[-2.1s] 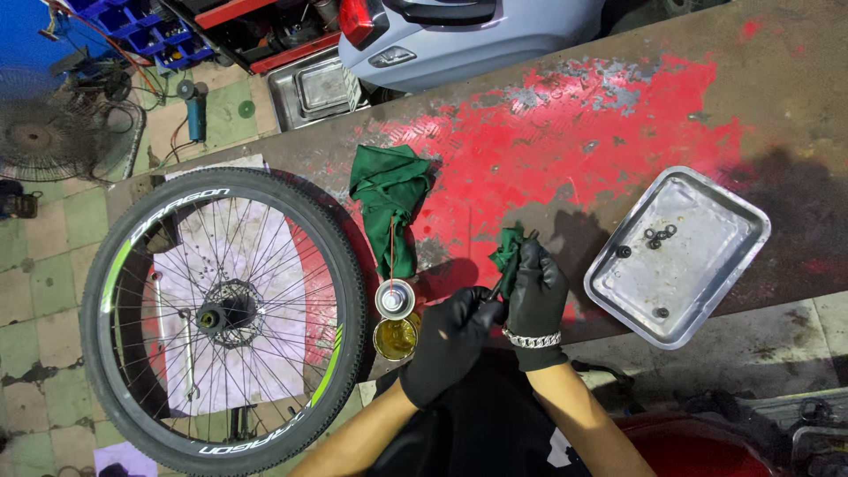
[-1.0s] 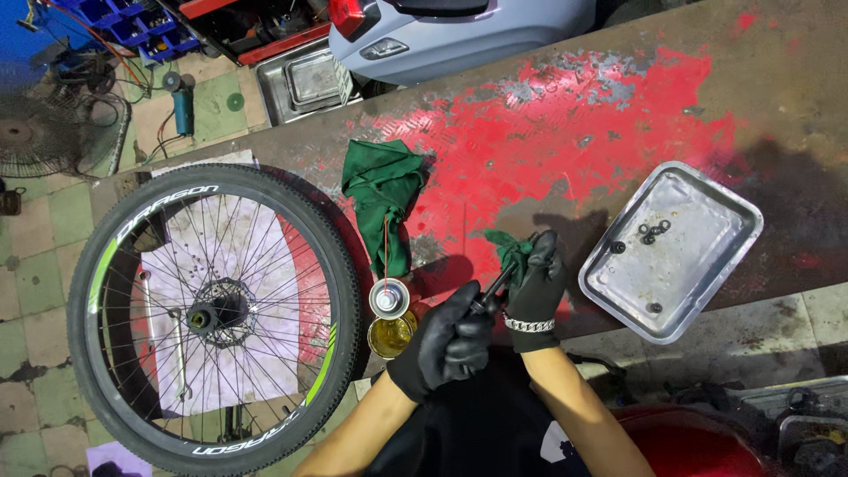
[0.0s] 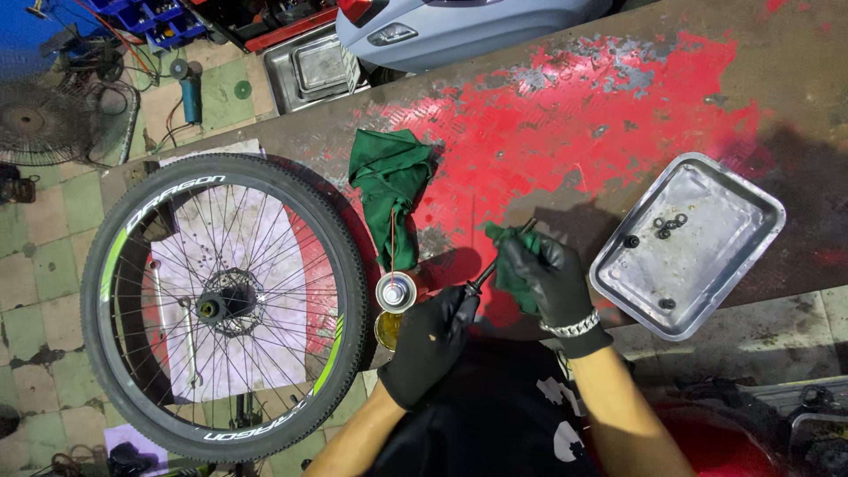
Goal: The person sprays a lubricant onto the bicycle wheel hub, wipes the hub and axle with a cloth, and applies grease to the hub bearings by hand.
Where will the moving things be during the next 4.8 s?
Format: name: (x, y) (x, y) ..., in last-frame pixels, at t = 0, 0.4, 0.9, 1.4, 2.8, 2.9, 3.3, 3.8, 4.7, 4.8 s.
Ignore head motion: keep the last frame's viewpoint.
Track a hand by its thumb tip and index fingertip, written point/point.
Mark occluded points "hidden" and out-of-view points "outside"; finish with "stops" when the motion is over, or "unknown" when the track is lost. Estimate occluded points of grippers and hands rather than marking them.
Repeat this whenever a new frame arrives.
black metal axle rod: (498, 260) (512, 253) (510, 253) (445, 280) (264, 439) (267, 430) (254, 443) (243, 447) outside outside
small green rag: (514, 262) (498, 288) (499, 300) (441, 315) (308, 407) (311, 405) (330, 426) outside outside outside
left hand: (471, 301)/(470, 297) (475, 302)/(470, 286) (476, 305)/(468, 306) (408, 334)/(420, 343) outside outside outside outside outside outside
right hand: (520, 244)/(506, 243) (513, 264)/(505, 278) (493, 287)/(487, 284) (408, 311)/(397, 304) (278, 416)/(276, 415) (283, 416)/(281, 415) (293, 411)/(290, 409) (264, 462)/(276, 458) outside outside

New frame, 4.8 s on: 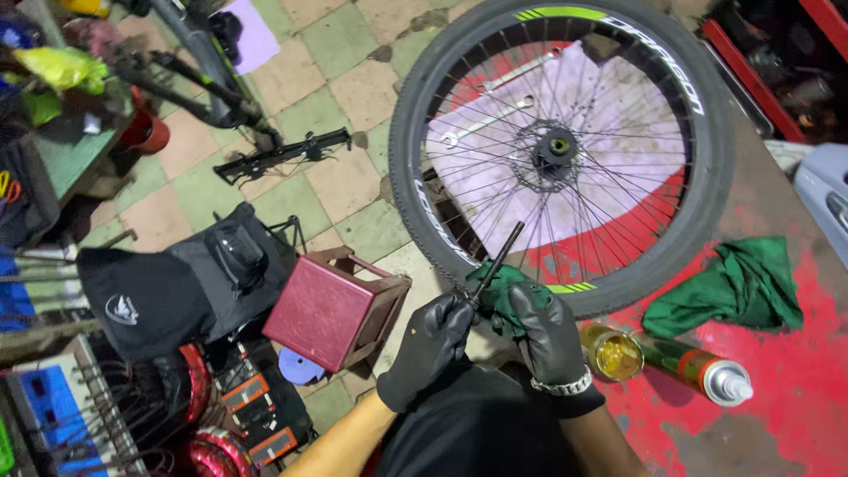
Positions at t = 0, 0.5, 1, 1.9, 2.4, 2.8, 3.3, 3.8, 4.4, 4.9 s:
black metal axle rod: (494, 265) (559, 296) (565, 289) (558, 285) (559, 295) (563, 298) (545, 300) (539, 298) (582, 369) outside
small green rag: (506, 293) (533, 322) (557, 309) (549, 304) (577, 278) (581, 285) (588, 291) (564, 282) (675, 418) (710, 426)
left hand: (468, 310)/(470, 324) (518, 321)/(507, 318) (517, 296)/(515, 326) (518, 317)/(521, 319) (533, 322)/(529, 319) (523, 337)/(529, 342) (506, 306)/(505, 333) (500, 326)/(501, 318) (541, 371)/(528, 366) outside
right hand: (514, 298)/(497, 292) (528, 311)/(525, 305) (565, 304)/(565, 294) (556, 298)/(550, 292) (632, 277)/(598, 251) (617, 281)/(585, 275) (624, 287)/(617, 281) (569, 282)/(584, 267) (699, 421)/(707, 416) outside

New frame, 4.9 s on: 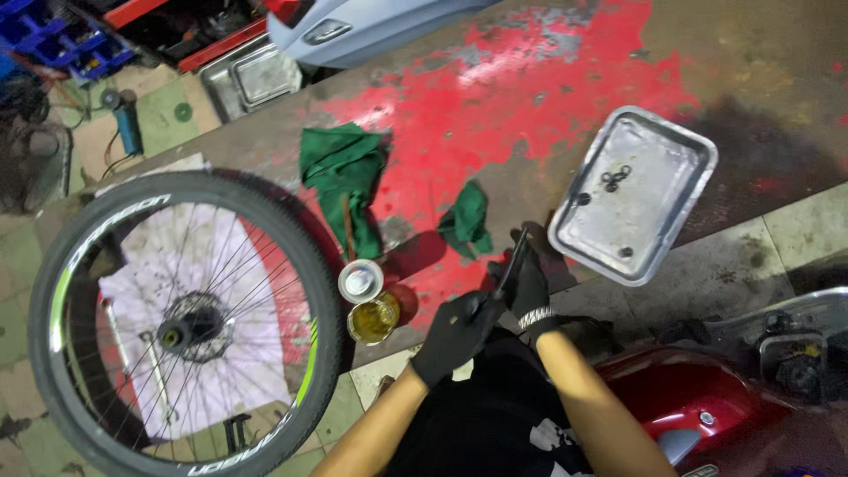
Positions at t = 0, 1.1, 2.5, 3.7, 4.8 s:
black metal axle rod: (511, 265) (607, 216) stops
open tin of yellow grease: (372, 319) (372, 319) (355, 334) (544, 153) (510, 162)
left hand: (494, 307)/(488, 313) (336, 359)/(350, 356) (252, 383)/(250, 361) (380, 138)/(376, 103) (410, 179)/(372, 154)
right hand: (521, 252)/(515, 238) (378, 372)/(371, 352) (337, 355)/(380, 340) (513, 173)/(581, 133) (407, 305)/(407, 276)

